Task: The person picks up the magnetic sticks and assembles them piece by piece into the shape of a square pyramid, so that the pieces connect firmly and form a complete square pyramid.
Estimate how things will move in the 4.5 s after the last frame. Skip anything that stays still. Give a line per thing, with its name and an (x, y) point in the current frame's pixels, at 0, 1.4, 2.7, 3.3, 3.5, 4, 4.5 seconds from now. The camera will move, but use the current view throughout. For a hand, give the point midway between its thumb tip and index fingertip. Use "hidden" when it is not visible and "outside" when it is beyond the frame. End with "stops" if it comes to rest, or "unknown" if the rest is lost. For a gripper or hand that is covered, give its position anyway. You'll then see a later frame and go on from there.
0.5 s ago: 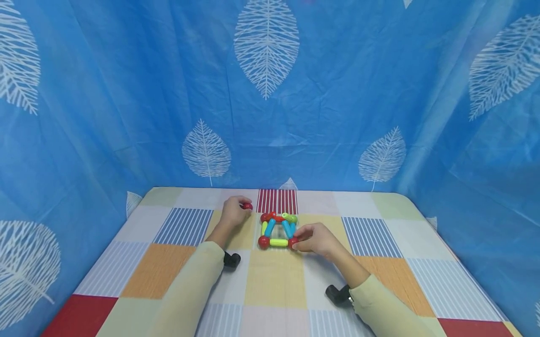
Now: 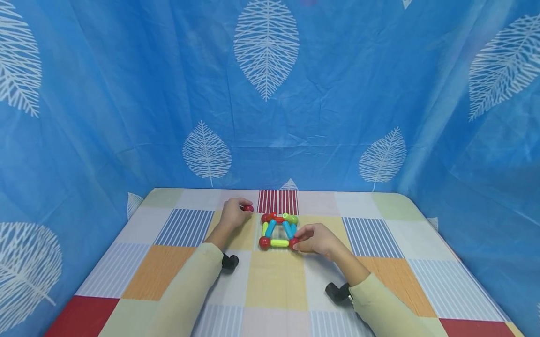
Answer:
red magnetic ball: (249, 208) (271, 210) (280, 216) stops
left hand: (253, 209) (276, 210) (284, 216) (282, 217) (276, 222) (272, 232) (268, 242)
right hand: (296, 245) (296, 244) (293, 237) (293, 229) (292, 225) (291, 227) (296, 244)

